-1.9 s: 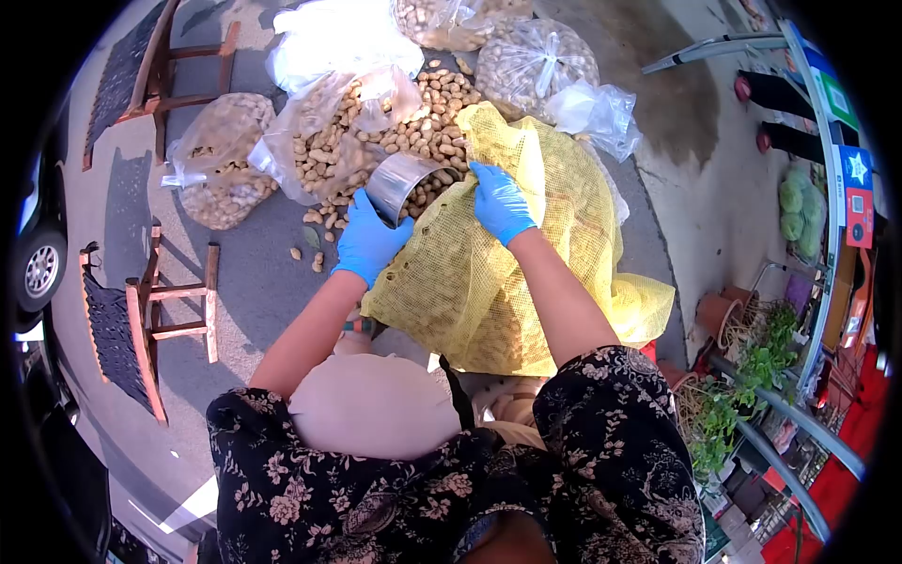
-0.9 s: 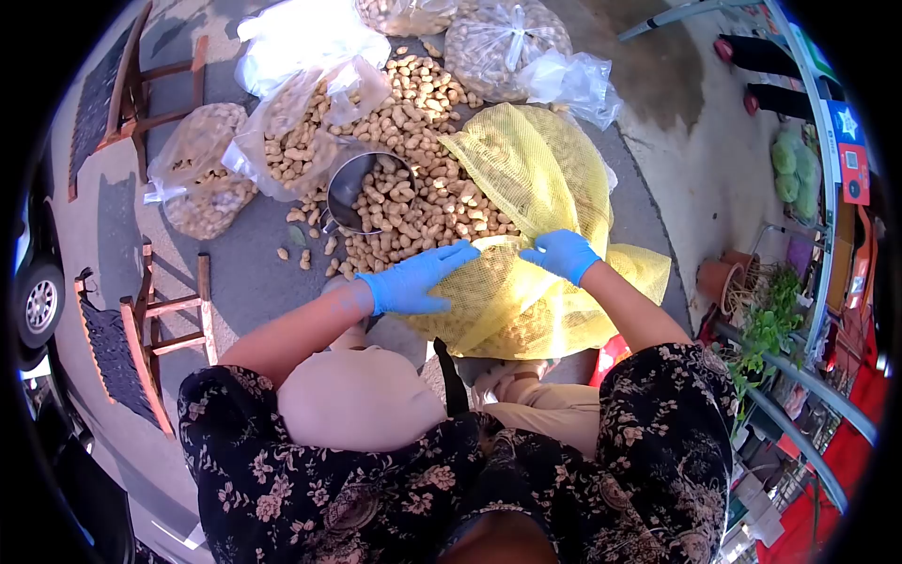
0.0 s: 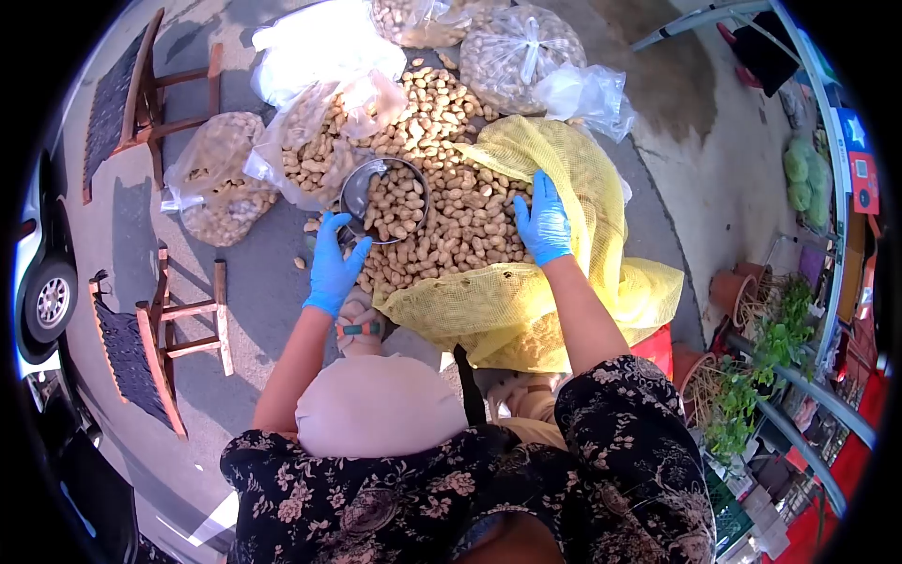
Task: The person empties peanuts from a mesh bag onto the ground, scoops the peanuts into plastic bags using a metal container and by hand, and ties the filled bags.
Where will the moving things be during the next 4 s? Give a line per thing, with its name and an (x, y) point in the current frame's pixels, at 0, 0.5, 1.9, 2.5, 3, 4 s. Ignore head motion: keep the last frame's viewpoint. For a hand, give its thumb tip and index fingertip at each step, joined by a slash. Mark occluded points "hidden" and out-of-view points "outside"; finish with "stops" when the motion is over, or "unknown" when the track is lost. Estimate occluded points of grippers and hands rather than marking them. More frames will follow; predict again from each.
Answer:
metal cup with handle: (383, 200) (385, 199) (371, 204) (370, 203) (364, 199) (293, 165)
yellow mesh bag: (550, 261) (530, 246) stops
clear plastic bag of peanuts: (321, 138) (321, 138) (321, 138) (321, 138) (321, 138) (322, 117)
left hand: (363, 240)/(342, 217) (357, 242)/(355, 245) (381, 249)/(369, 262) (360, 245)/(358, 256) (347, 245)/(357, 259) (276, 205)/(280, 232)
right hand: (524, 198)/(541, 173) (504, 244)/(485, 227) (399, 177)/(411, 177) (434, 176)/(455, 176) (355, 153)/(366, 150) (350, 128)/(353, 116)

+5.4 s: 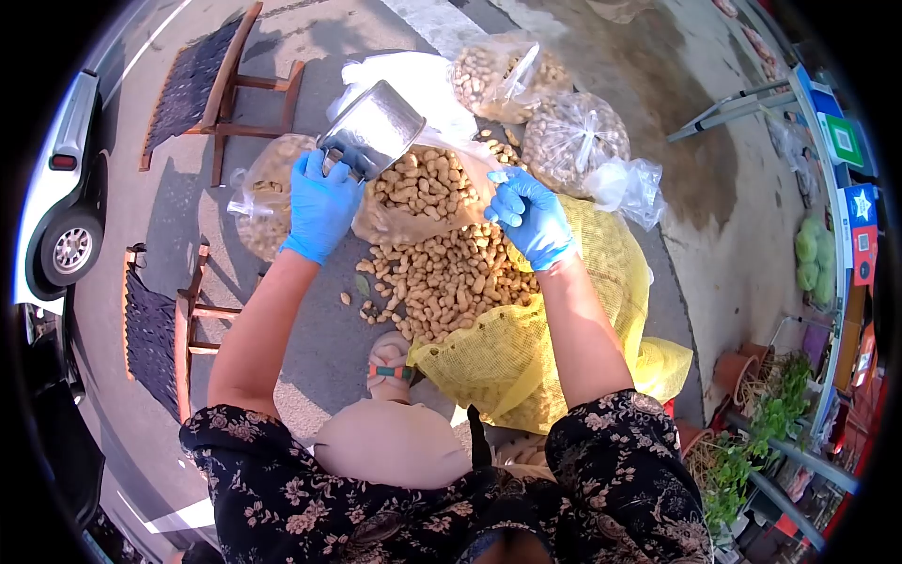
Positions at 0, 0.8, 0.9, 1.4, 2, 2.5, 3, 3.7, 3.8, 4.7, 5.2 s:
metal cup with handle: (374, 130) (525, 272) stops
clear plastic bag of peanuts: (420, 190) (416, 180) (422, 183) (406, 156) (426, 136) stops
left hand: (352, 180)/(346, 181) (459, 267)/(435, 233) (391, 193)/(332, 159) (291, 99)/(305, 96) (332, 126)/(340, 123) (422, 245)/(380, 227) (459, 223)/(409, 211) (406, 232)/(434, 237) (406, 237)/(430, 241) (391, 155)/(400, 136) (377, 157)/(376, 148)
right hand: (512, 176)/(496, 175) (518, 167)/(502, 169) (521, 171)/(505, 171) (540, 86)/(529, 86) (525, 101)/(514, 102) (498, 192)/(514, 179) (458, 194)/(469, 180) (414, 233)/(430, 237) (412, 241)/(428, 247) (466, 145)/(485, 107) (476, 166)/(479, 169)

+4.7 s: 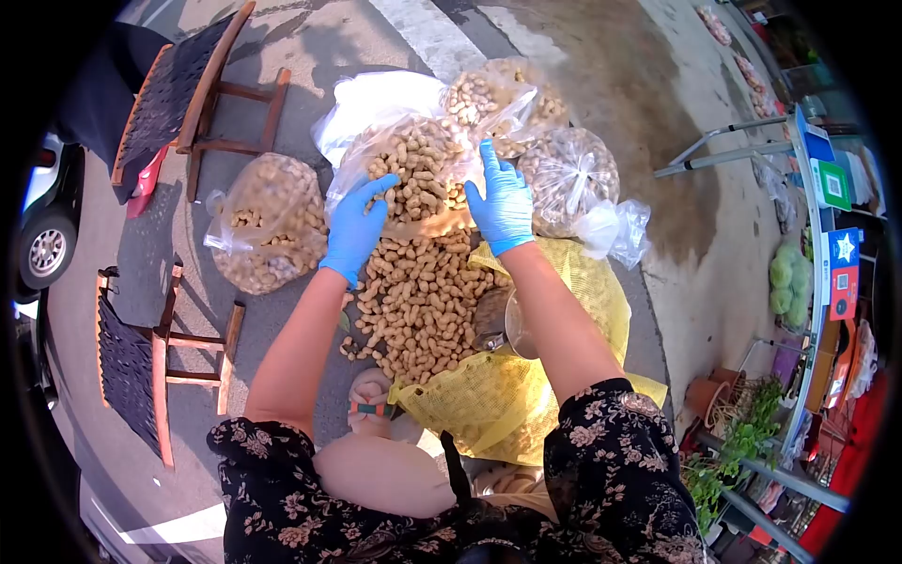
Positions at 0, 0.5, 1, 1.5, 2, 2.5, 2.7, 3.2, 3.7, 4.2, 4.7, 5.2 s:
clear plastic bag of peanuts: (416, 176) (419, 177) (410, 182) (412, 174) (409, 185) (408, 189) (387, 208) (391, 246) (326, 105) (317, 81) (332, 92) (332, 92)
empty clear plastic bag: (374, 107) (374, 107) (374, 107) (374, 107) (374, 107) (374, 107) (374, 107) (374, 107) (374, 107) (374, 107) (393, 140) (454, 231)
left hand: (384, 198)/(394, 176) (365, 193)/(364, 182) (352, 224)/(362, 217) (341, 206)/(354, 197) (340, 207)/(353, 200) (325, 167)/(333, 160) (369, 184)/(381, 174) (391, 222)/(403, 220) outside (268, 51)/(289, 49) (373, 186)/(345, 168) (471, 339)/(471, 334)
right hand: (462, 190)/(486, 149) (473, 215)/(476, 218) (461, 180)/(467, 158) (381, 217)/(392, 193) (423, 205)/(430, 175) (532, 148)/(510, 151) (479, 155)/(448, 159) (398, 319)/(404, 275) (421, 309)/(420, 282) (391, 317)/(388, 302) (410, 315)/(405, 308) (503, 278)/(455, 276)

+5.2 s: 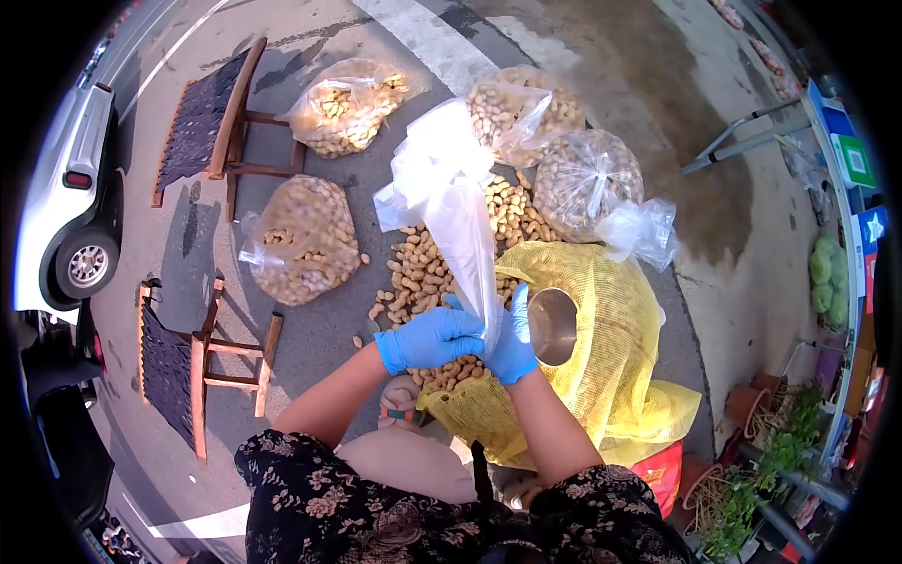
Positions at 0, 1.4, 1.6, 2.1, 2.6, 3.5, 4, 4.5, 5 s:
empty clear plastic bag: (465, 240) (466, 288) (384, 327) (339, 361) (394, 325) (412, 354) hidden outside outside
wooden folding stool with black woven seat: (200, 364) (205, 369) (226, 397) (286, 466) (313, 486) (445, 500) stops
left hand: (479, 343)/(481, 338) (209, 333)/(209, 332) (225, 345)/(227, 345) (298, 441)/(299, 441) (304, 471)/(305, 472) (387, 373)/(399, 364) outside/(196, 562) outside (415, 532)/(423, 521)
right hand: (512, 283)/(467, 283) (480, 300)/(471, 298) (377, 331)/(367, 326) (349, 370)/(341, 372) (406, 343)/(399, 350) (417, 375)/(406, 374) outside outside outside

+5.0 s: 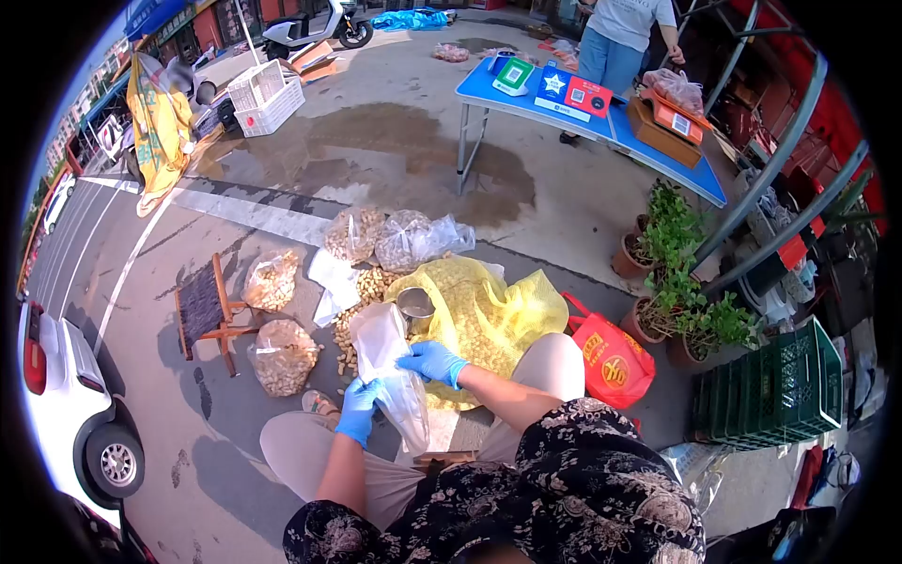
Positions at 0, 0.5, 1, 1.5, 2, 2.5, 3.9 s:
metal cup with handle: (414, 306) (414, 306) (411, 303) (369, 312) hidden hidden (310, 331)
yellow mesh bag: (479, 317) (479, 317) (479, 317) (479, 317) (462, 333) (470, 345) (382, 282)
empty clear plastic bag: (389, 367) (377, 320) (285, 273) (291, 273) (327, 278) (353, 271) (347, 321)
left hand: (378, 381)/(379, 374) (347, 314)/(346, 310) (259, 286)/(261, 284) (269, 286)/(270, 283) (310, 275)/(313, 275) (335, 270)/(336, 270) (395, 299)/(382, 296)
right hand: (398, 361)/(404, 367) (426, 345)/(429, 347) (420, 323)/(424, 306) (375, 325)/(376, 323) (469, 314)/(492, 276) (514, 349)/(533, 336) (363, 277)/(356, 258)

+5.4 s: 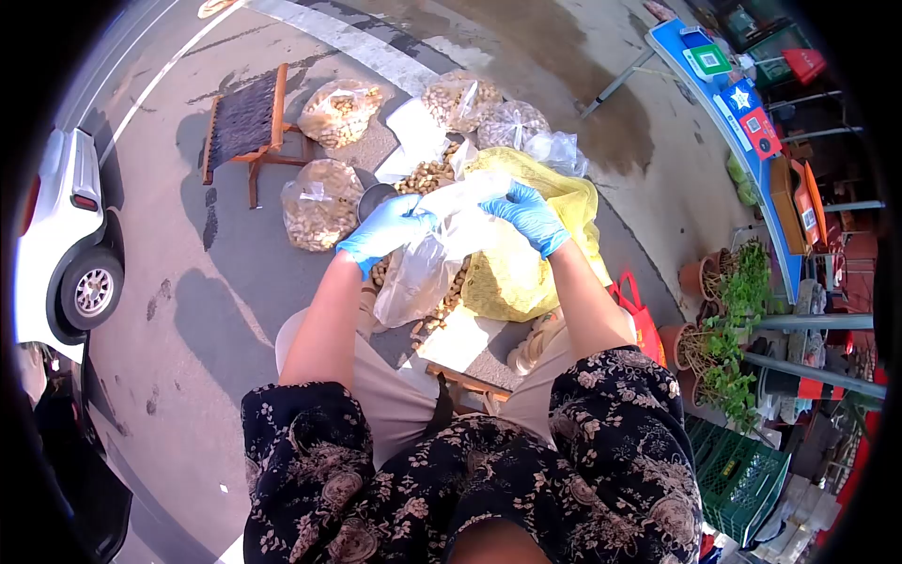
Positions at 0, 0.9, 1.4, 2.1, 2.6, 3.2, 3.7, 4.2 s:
empty clear plastic bag: (434, 247) (471, 240) (482, 223) (455, 247) (485, 209) (462, 183) (482, 214) (460, 224)
left hand: (429, 219)/(431, 221) (454, 204)/(446, 192) (433, 182)/(434, 185) (450, 186)/(436, 172) (497, 222)/(487, 220) (371, 141)/(377, 143) (476, 179)/(438, 131) (416, 153)/(419, 162)
right hand: (484, 207)/(483, 199) (504, 215)/(511, 211) (534, 213)/(540, 212) (488, 238)/(494, 246) (493, 206)/(486, 213) (550, 179)/(536, 187) (548, 170)/(542, 173) (504, 224)/(510, 204)

